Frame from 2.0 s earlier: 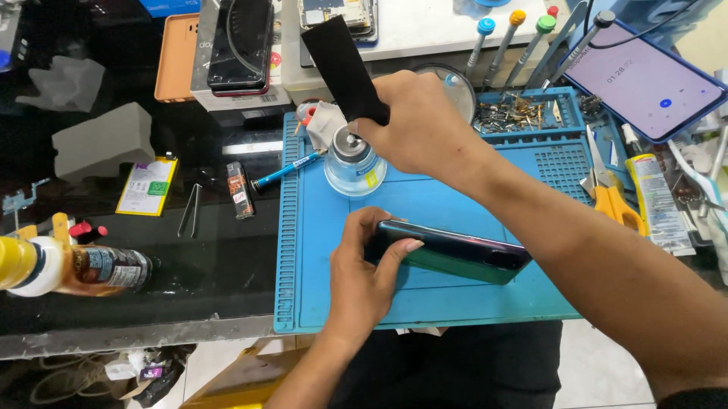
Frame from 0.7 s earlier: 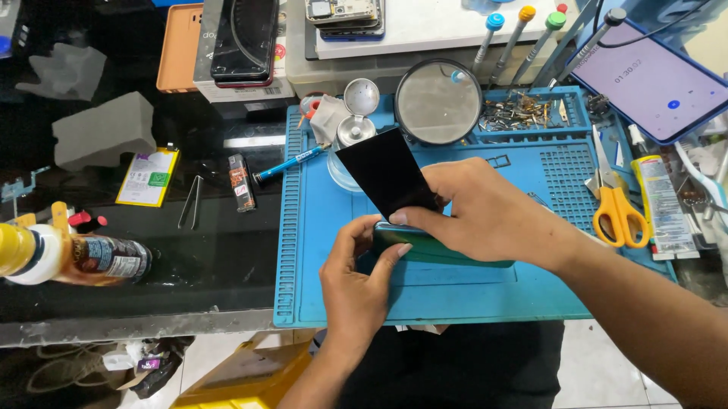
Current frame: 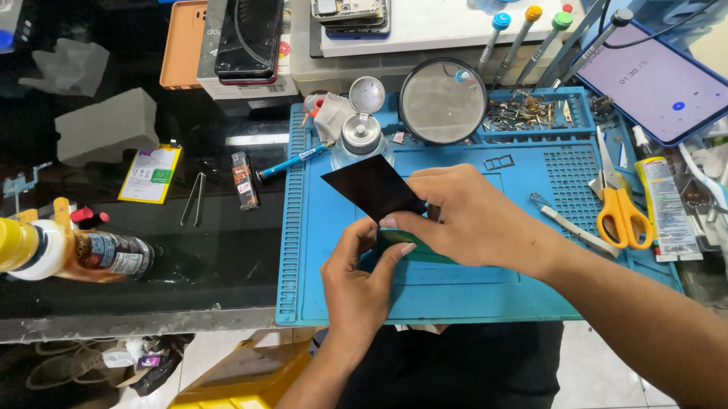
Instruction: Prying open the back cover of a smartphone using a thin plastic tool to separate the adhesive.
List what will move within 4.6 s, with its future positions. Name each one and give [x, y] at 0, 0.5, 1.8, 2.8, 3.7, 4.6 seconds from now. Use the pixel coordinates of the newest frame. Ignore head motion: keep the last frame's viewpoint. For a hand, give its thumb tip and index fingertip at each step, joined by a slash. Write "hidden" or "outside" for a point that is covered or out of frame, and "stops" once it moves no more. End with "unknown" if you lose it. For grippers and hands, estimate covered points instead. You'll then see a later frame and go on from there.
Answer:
thin black plastic pry sheet: [374, 187] [399, 190] [378, 199] [426, 193] [458, 194] [390, 198]
left hand: [407, 244]/[384, 235] [406, 244]/[385, 219] [407, 244]/[383, 238] [406, 246]/[385, 218] [408, 245]/[387, 219] [410, 245]/[385, 234]
right hand: [388, 220]/[397, 222] [413, 219]/[457, 220] [385, 219]/[417, 225] [430, 223]/[441, 227] [453, 223]/[452, 222] [396, 224]/[387, 222]

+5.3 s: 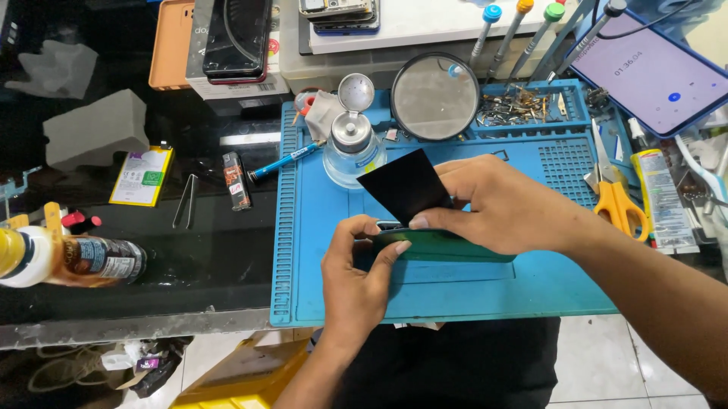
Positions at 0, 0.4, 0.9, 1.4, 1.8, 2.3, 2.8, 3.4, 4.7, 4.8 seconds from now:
thin black plastic pry sheet: [405, 185] [466, 184] [454, 200] [444, 200] [480, 196] [466, 200] [465, 190] [491, 194] [514, 172] [521, 177]
left hand: [400, 243]/[380, 233] [400, 244]/[378, 237] [399, 245]/[379, 241] [398, 245]/[378, 243] [399, 246]/[379, 243] [399, 245]/[379, 241] [398, 246]/[379, 244] [400, 246]/[380, 244] [400, 249]/[384, 252] [401, 247]/[384, 251]
right hand: [415, 222]/[421, 227] [473, 225]/[464, 223] [453, 229]/[444, 221] [452, 231]/[445, 230] [486, 226]/[474, 219] [464, 228]/[453, 217] [467, 231]/[457, 223] [485, 230]/[478, 220] [499, 226]/[501, 223] [504, 230]/[504, 225]

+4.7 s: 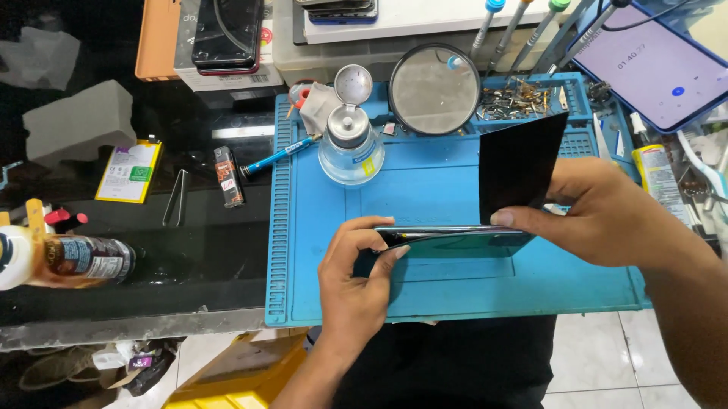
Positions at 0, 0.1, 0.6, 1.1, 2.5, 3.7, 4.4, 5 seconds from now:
thin black plastic pry sheet: [518, 167] [525, 173] [384, 38] [353, 42] [533, 152] [514, 169] [515, 181] [521, 192]
left hand: [400, 247]/[383, 250] [401, 245]/[384, 249] [399, 245]/[377, 228] [399, 245]/[377, 224] [400, 249]/[393, 241] stops
right hand: [502, 223]/[504, 220] [507, 227]/[507, 222] [375, 99]/[414, 108] [349, 101]/[385, 110] [520, 209]/[503, 195] [508, 212]/[498, 198] [504, 215]/[493, 192] [512, 219]/[547, 225]

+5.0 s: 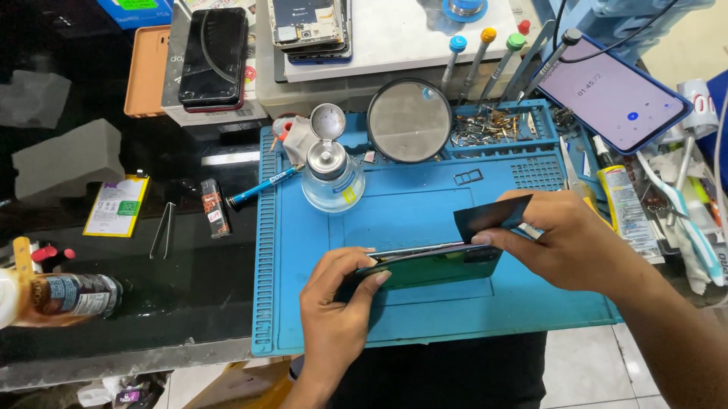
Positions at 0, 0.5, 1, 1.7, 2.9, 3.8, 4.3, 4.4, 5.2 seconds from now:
thin black plastic pry sheet: [491, 217] [510, 213] [489, 221] [528, 212] [505, 234] [513, 234] [527, 230] [534, 229] [553, 233]
left hand: [381, 274]/[375, 265] [381, 275]/[374, 266] [382, 273]/[374, 264] [383, 273]/[375, 264] [447, 268]/[420, 262] [490, 266]/[447, 267] stops
right hand: [484, 242]/[518, 247] [492, 242]/[484, 232] [479, 243]/[529, 250] [510, 237]/[504, 232] [501, 256]/[512, 263] [509, 255]/[500, 244] [520, 258]/[528, 254] [522, 257]/[532, 254] [522, 254]/[526, 253]

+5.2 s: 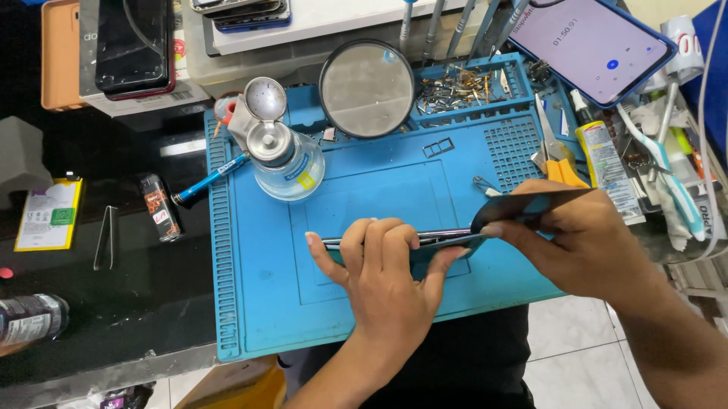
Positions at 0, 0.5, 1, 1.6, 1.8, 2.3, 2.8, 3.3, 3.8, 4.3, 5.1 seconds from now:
thin black plastic pry sheet: [524, 207] [558, 197] [568, 200] [573, 205] [576, 204] [570, 210] [556, 217] [569, 217] [557, 203] [554, 224] [559, 234]
left hand: [459, 247]/[413, 254] [472, 241]/[434, 232] [473, 242]/[435, 237] [471, 242]/[435, 237] [471, 241]/[433, 237] [471, 241]/[435, 236] [471, 241]/[433, 238] [469, 238]/[433, 238] [473, 244]/[435, 246] [468, 248]/[432, 258] [463, 249]/[432, 260]
right hand: [493, 233]/[497, 231] [495, 232]/[506, 231] [499, 238]/[503, 234] [500, 239]/[499, 228] [503, 241]/[503, 225] [500, 233]/[492, 229] [504, 231]/[501, 223] [503, 235]/[505, 222] [498, 236]/[495, 223] [504, 250]/[504, 237] [501, 258]/[504, 242]

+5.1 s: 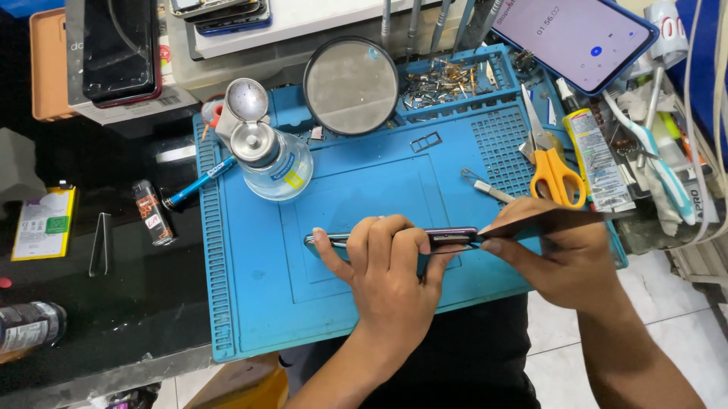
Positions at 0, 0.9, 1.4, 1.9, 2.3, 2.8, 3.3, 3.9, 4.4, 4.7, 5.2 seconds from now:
thin black plastic pry sheet: [544, 222] [288, 31] [227, 56] [234, 58] [389, 54] [390, 78] [394, 93] [419, 99] [426, 93] [424, 100] [421, 95]
purple-teal gradient smartphone: [394, 242] [392, 220] [391, 239] [381, 234] [376, 224] [376, 225] [379, 227] stops
left hand: [450, 240]/[420, 252] [367, 189]/[359, 179] [375, 190]/[377, 181] [377, 189]/[363, 167] [363, 193]/[356, 164] [366, 192]/[356, 167] [368, 194]/[359, 165] [377, 196]/[371, 170] [373, 195]/[367, 170] stops
right hand: [488, 247]/[491, 232] [293, 79]/[305, 93] [262, 108]/[283, 108] [255, 115]/[281, 115] [377, 119]/[370, 101] [389, 134]/[415, 133] [402, 135]/[424, 138] [422, 145]/[421, 144] [416, 143]/[412, 140] [418, 147]/[419, 142] [412, 146]/[410, 134]

